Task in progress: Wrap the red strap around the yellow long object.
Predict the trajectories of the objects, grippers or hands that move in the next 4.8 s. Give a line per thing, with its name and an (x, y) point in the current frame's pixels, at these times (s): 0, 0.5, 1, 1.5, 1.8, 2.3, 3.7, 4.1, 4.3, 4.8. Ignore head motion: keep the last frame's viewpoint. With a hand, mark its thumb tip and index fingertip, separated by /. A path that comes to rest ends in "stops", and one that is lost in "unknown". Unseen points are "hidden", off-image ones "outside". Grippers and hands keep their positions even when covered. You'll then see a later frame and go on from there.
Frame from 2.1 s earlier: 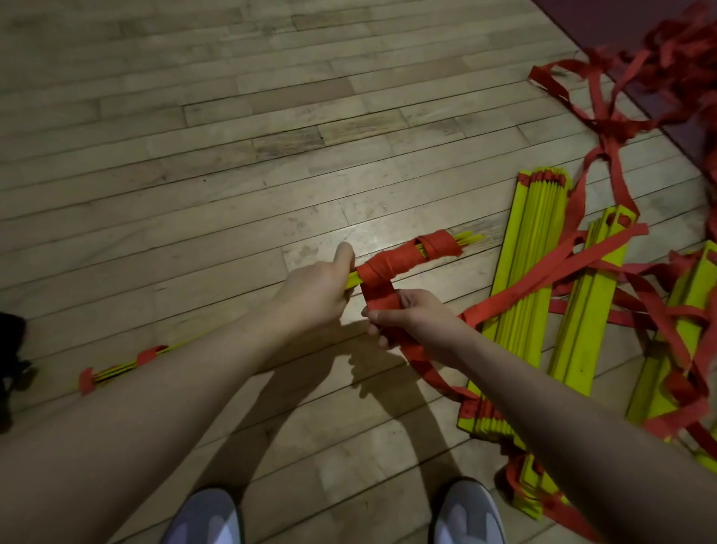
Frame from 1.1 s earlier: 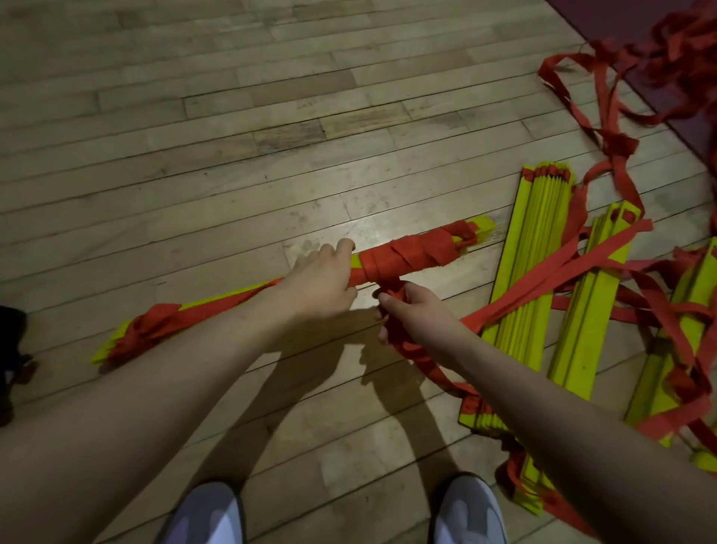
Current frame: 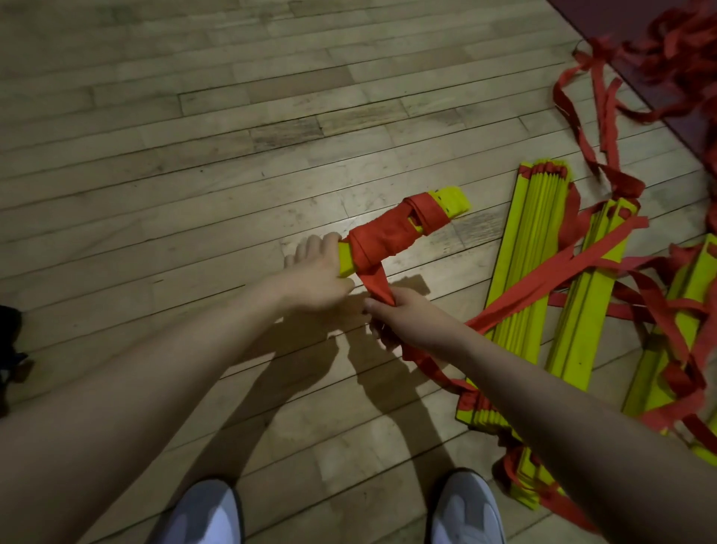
bundle of long yellow slats: (319, 269) (320, 295) (297, 290) (313, 299) (315, 294) (299, 290) (308, 293) (328, 308) (326, 303) (296, 289)
red strap: (371, 260) (375, 275) (362, 276) (381, 281) (374, 279) (365, 275) (363, 271) (379, 293) (375, 287) (339, 275)
left hand: (349, 281)/(340, 237) (349, 292)/(347, 268) (319, 279)/(330, 261) (343, 297)/(340, 278) (333, 288)/(337, 269) (334, 290)/(320, 262) (336, 288)/(325, 249) (344, 326)/(334, 298) (340, 315)/(338, 283) (323, 296)/(299, 252)
right hand: (364, 300)/(364, 313) (370, 285)/(360, 309) (351, 307)/(355, 322) (367, 301)/(357, 313) (359, 312)/(348, 319) (355, 303)/(346, 317) (356, 324)/(351, 338) (368, 301)/(366, 341) (368, 294)/(373, 337) (353, 344)/(346, 355)

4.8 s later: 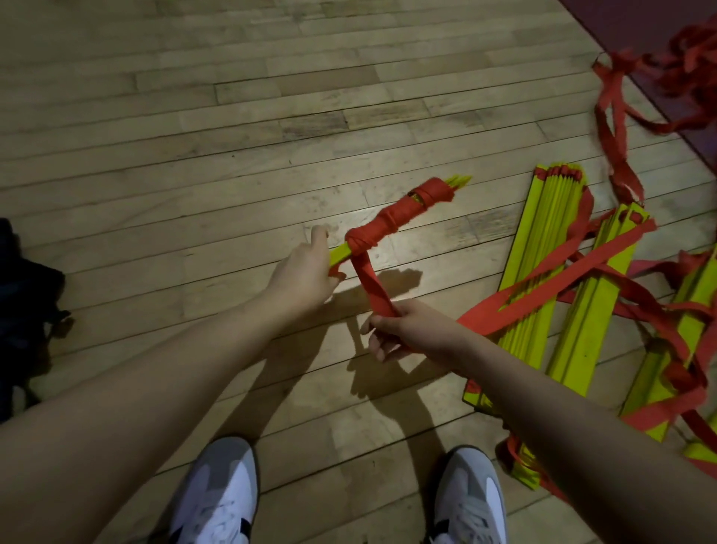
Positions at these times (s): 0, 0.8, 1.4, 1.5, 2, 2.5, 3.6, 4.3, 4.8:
bundle of long yellow slats: (319, 267) (325, 281) (322, 274) (315, 273) (329, 297) (347, 288) (339, 303) (334, 309) (338, 279)
red strap: (362, 255) (379, 261) (369, 265) (365, 262) (371, 283) (393, 275) (378, 296) (374, 303) (367, 273)
left hand: (345, 275)/(325, 233) (350, 285)/(336, 251) (340, 287)/(323, 263) (342, 284)/(318, 254) (337, 301)/(340, 270) (356, 300)/(362, 257) (343, 318)/(336, 298) (343, 329)/(336, 295) (345, 295)/(340, 264)
right hand: (371, 319)/(364, 329) (367, 283)/(361, 306) (361, 312)/(348, 324) (360, 303)/(350, 316) (364, 303)/(360, 328) (379, 294)/(372, 316) (368, 319)/(364, 329) (364, 326)/(358, 342) (363, 291)/(352, 311)

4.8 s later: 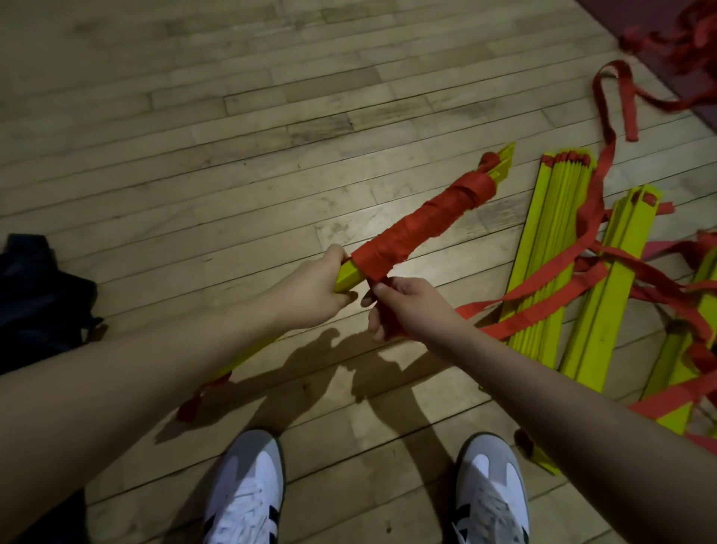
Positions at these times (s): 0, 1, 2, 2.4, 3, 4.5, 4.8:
bundle of long yellow slats: (350, 275) (357, 290) (331, 284) (331, 283) (341, 306) (328, 278) (339, 300)
red strap: (378, 267) (390, 272) (385, 274) (380, 274) (390, 299) (379, 272) (384, 294)
left hand: (357, 290)/(351, 261) (368, 306)/(360, 269) (366, 281)/(358, 262) (362, 280)/(360, 253) (362, 304)/(353, 287) (340, 279)/(342, 254) (358, 304)/(354, 276)
right hand: (375, 285)/(365, 305) (388, 286)/(382, 304) (379, 297)/(371, 303) (376, 308)/(366, 313) (384, 324)/(374, 327) (383, 307)/(378, 321) (380, 318)/(374, 328)

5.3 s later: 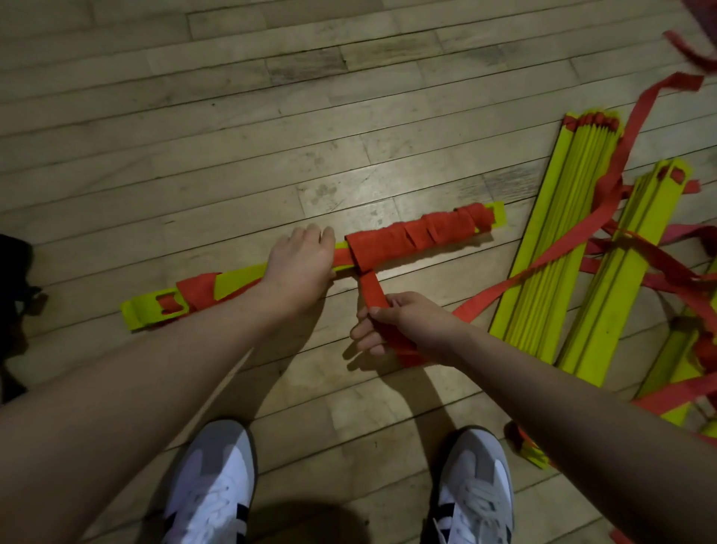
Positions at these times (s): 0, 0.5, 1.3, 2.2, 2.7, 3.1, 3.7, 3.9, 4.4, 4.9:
bundle of long yellow slats: (317, 264) (321, 289) (320, 265) (324, 268) (331, 298) (330, 277) (341, 291) (337, 274) (339, 281) (320, 274)
red strap: (367, 261) (376, 279) (374, 257) (366, 267) (375, 289) (370, 277) (374, 294) (369, 279) (376, 286) (361, 277)
left hand: (332, 267)/(326, 222) (340, 297)/(349, 255) (337, 269)/(322, 243) (324, 276)/(330, 226) (342, 312)/(350, 272) (325, 282)/(330, 248) (326, 301)/(330, 259) (324, 287)/(320, 259) (324, 283)/(331, 238) (320, 284)/(321, 244)
right hand: (370, 309)/(357, 317) (374, 313)/(362, 325) (375, 293)/(365, 304) (372, 311)/(359, 320) (376, 314)/(367, 323) (373, 312)/(363, 322) (374, 320)/(364, 330) (376, 313)/(366, 323) (370, 295)/(362, 308) (373, 330)/(365, 334)

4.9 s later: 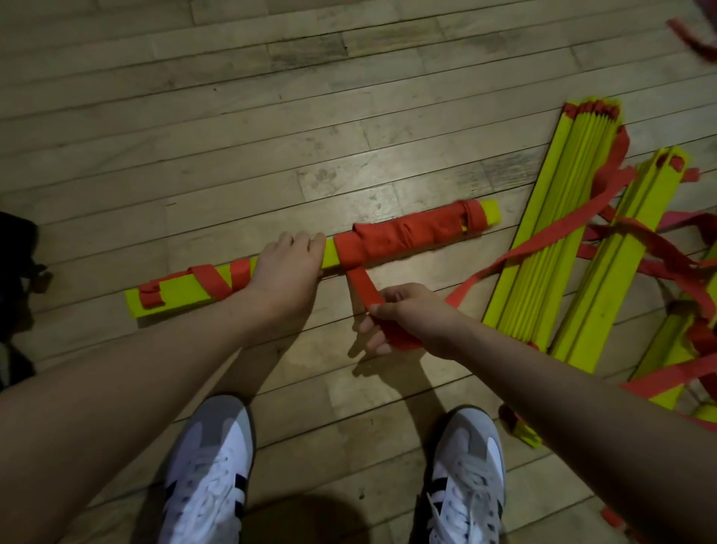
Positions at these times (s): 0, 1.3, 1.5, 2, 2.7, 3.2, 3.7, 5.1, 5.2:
bundle of long yellow slats: (319, 256) (340, 268) (341, 280) (345, 268) (352, 279) (359, 242) (357, 277) (358, 270) (360, 279)
red strap: (358, 257) (374, 267) (378, 277) (376, 266) (376, 280) (370, 246) (380, 277) (379, 272) (378, 279)
left hand: (318, 266)/(320, 227) (342, 292)/(340, 255) (336, 297)/(350, 258) (335, 275)/(326, 253) (328, 294)/(342, 245) (335, 259)/(340, 220) (342, 289)/(343, 255) (330, 299)/(328, 264) (334, 306)/(342, 269)

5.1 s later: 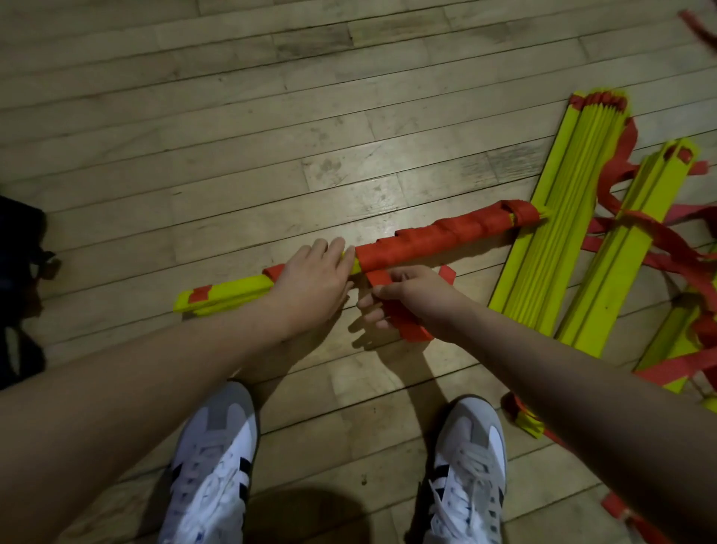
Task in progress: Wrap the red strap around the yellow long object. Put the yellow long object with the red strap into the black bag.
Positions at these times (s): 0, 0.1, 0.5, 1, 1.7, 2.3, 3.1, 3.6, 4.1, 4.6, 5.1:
bundle of long yellow slats: (362, 260) (364, 269) (357, 246) (364, 257) (359, 268) (354, 269) (360, 276) (355, 276) (328, 259) (333, 229) (320, 227)
red strap: (383, 261) (382, 268) (374, 248) (375, 259) (383, 262) (382, 259) (387, 264) (387, 260) (355, 234) (368, 205) (362, 198)
left hand: (334, 289)/(332, 254) (338, 296)/(346, 259) (337, 263)/(333, 221) (327, 283)/(341, 245) (318, 283)/(326, 258) (339, 298)/(331, 272) (337, 295)/(335, 268) (349, 296)/(327, 272) (326, 279)/(301, 252) (325, 249)/(310, 221) (277, 249)/(266, 224)
right hand: (374, 289)/(363, 290) (377, 293)/(364, 297) (376, 292)/(369, 297) (372, 295)/(364, 299) (365, 276)/(358, 292) (371, 286)/(361, 291) (366, 296)/(360, 302) (367, 295)/(366, 301) (346, 278)/(340, 294) (338, 238)/(342, 247) (307, 227)/(302, 221)

